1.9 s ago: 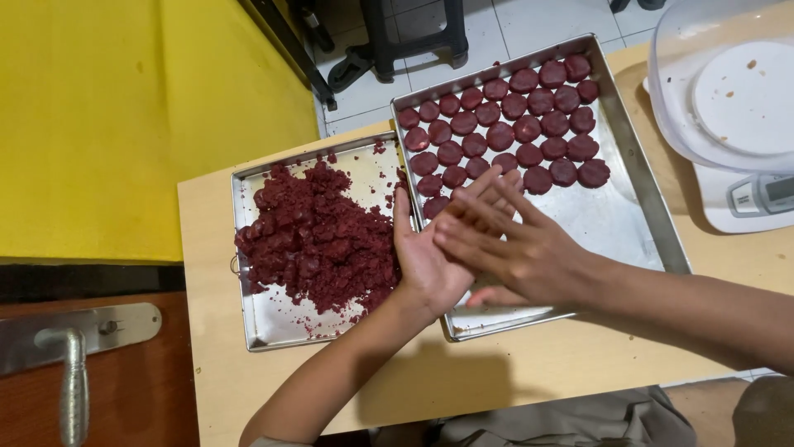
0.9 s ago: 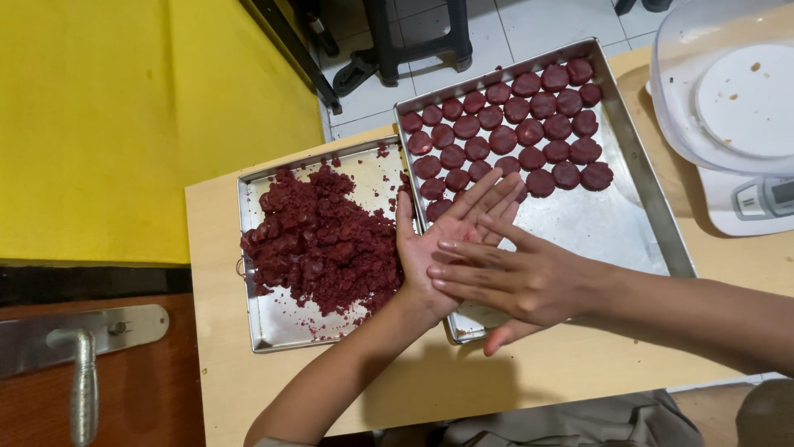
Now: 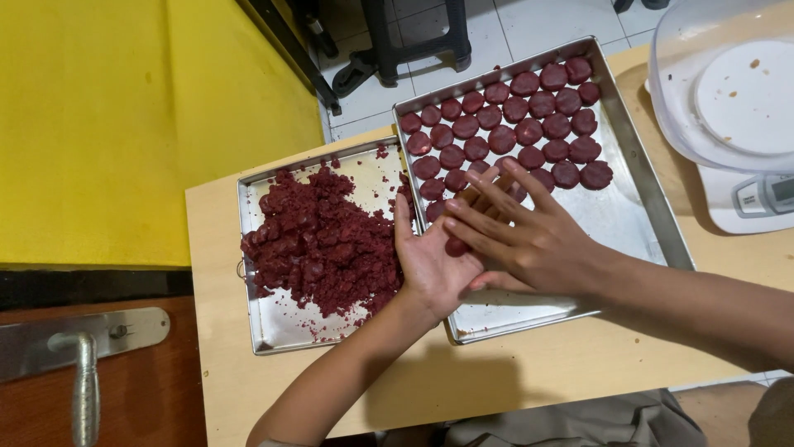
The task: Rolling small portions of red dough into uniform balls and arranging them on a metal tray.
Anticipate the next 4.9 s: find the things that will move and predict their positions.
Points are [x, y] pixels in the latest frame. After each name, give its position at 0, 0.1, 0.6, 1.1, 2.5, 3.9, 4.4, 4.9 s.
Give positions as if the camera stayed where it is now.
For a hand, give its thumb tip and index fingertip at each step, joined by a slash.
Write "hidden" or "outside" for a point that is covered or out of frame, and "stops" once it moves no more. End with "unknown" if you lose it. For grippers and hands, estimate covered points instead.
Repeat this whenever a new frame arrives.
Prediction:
right hand: [472, 293]/[444, 226] [482, 322]/[451, 262] [485, 340]/[452, 280] [469, 283]/[438, 224] [471, 331]/[441, 264] [506, 372]/[448, 289] [473, 296]/[448, 230] [494, 341]/[456, 276]

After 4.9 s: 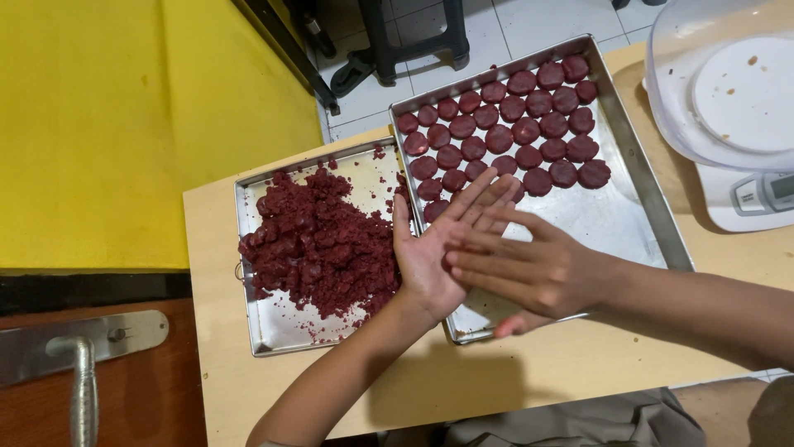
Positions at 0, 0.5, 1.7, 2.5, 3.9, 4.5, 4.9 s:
left hand: [394, 191]/[493, 174] [398, 190]/[496, 173] [395, 191]/[485, 173] [355, 206]/[399, 144] [417, 323]/[375, 223] [396, 189]/[472, 175] [400, 194]/[460, 213]
right hand: [493, 344]/[455, 278] [468, 325]/[437, 268] [479, 293]/[443, 239] [415, 312]/[371, 221] [440, 300]/[396, 197] [456, 223]/[429, 170] [457, 259]/[455, 230]

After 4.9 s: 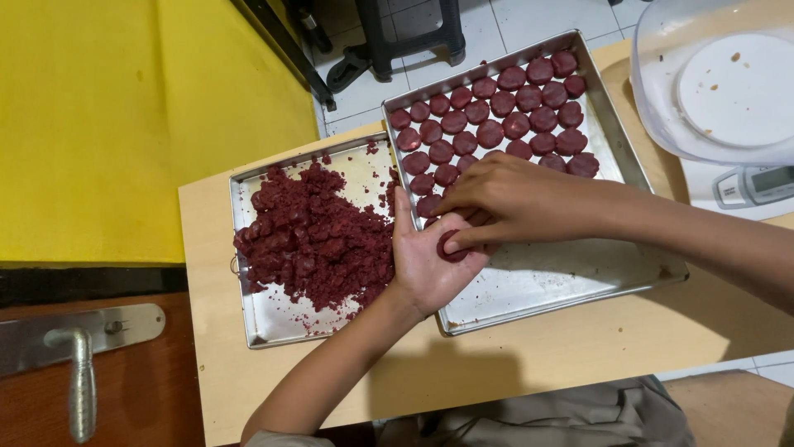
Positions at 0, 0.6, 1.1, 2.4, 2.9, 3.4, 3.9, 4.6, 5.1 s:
red dough ball: [452, 246] [455, 247] [454, 246] [461, 247] [524, 164] [492, 212] stops
left hand: [397, 190]/[455, 208] [399, 188]/[442, 227] [398, 190]/[456, 213] [394, 191]/[478, 173] [515, 298]/[558, 315] [529, 337]/[584, 335] [528, 326]/[587, 332] [530, 296]/[573, 303] [544, 276]/[567, 291]
right hand: [452, 253]/[450, 225] [447, 257]/[459, 223] [453, 272]/[471, 233] [469, 250]/[460, 237] [529, 170]/[521, 132] [499, 217]/[501, 202] [501, 229]/[495, 199] [503, 209]/[486, 185] [506, 201]/[495, 188]

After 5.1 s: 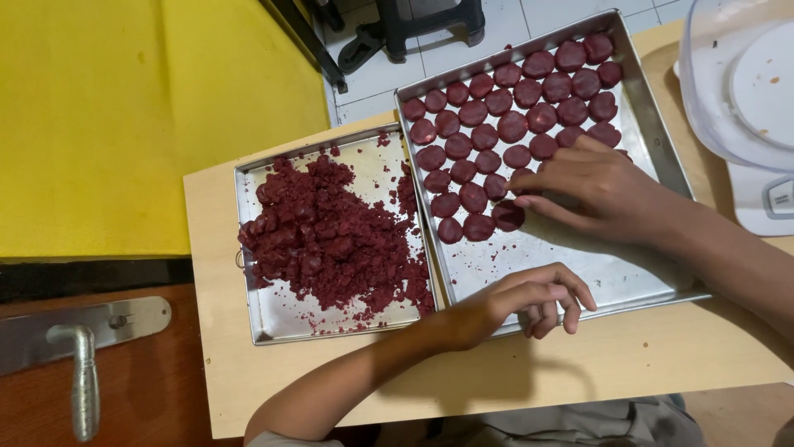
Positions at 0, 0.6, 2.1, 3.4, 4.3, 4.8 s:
left hand: [563, 293]/[588, 309] [561, 273]/[590, 302] [561, 305]/[586, 309] stops
right hand: [525, 206]/[512, 191] [523, 211]/[508, 194] [349, 235]/[345, 232] [341, 236]/[350, 234] [359, 228]/[358, 231] [372, 220]/[371, 224]

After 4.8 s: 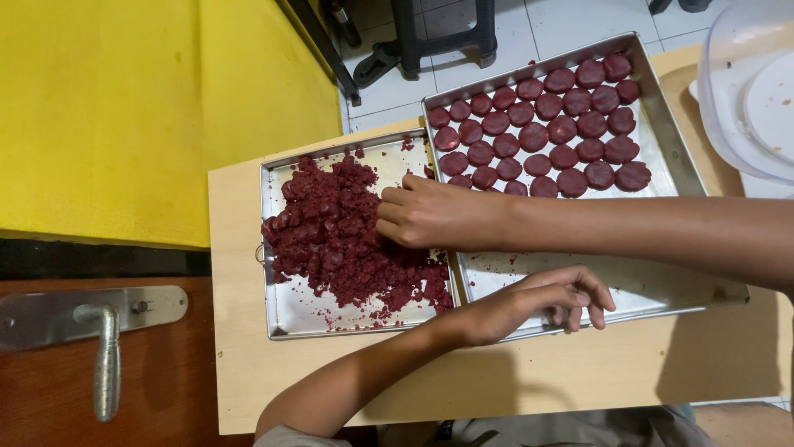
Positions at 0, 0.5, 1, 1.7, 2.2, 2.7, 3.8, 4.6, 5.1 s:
small lump of red dough: hidden [403, 221] [493, 220] hidden hidden hidden hidden hidden [526, 257]
left hand: [582, 299]/[607, 306] [580, 290]/[611, 297] [528, 234]/[579, 257] [497, 212]/[545, 225] [498, 209]/[556, 224] [500, 213]/[537, 230] [498, 212]/[533, 233] [495, 212]/[535, 215] [496, 214]/[562, 220]
right hand: [397, 219]/[395, 222] [406, 231]/[409, 230] [493, 220]/[472, 216] [555, 273]/[499, 271] [529, 283]/[528, 283] [523, 275]/[526, 281] [523, 273]/[519, 275] [481, 237]/[468, 225] [423, 197]/[431, 173]

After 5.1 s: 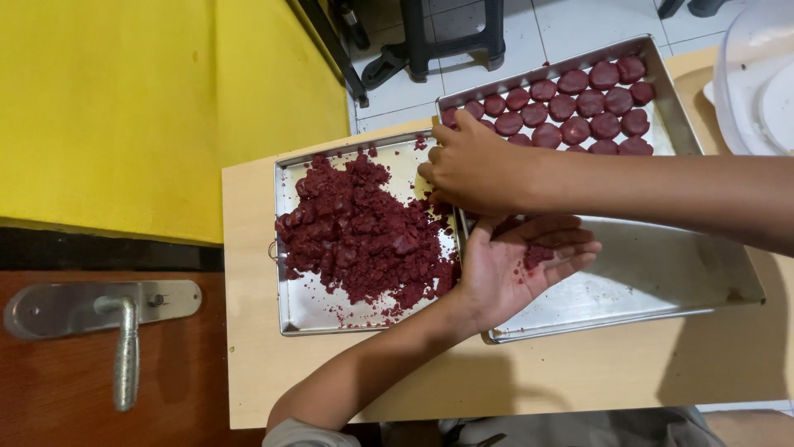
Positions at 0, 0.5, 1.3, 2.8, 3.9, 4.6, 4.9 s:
left hand: [508, 213]/[574, 219] [508, 214]/[576, 220] [507, 206]/[574, 215] [499, 209]/[546, 221] [490, 202]/[552, 209] [479, 193]/[562, 188] [478, 194]/[561, 188]
right hand: [434, 195]/[442, 172] [446, 179]/[437, 174] [446, 186]/[449, 189] [555, 256]/[544, 256] [552, 245]/[526, 242] [515, 275]/[507, 257] [515, 270]/[517, 260]

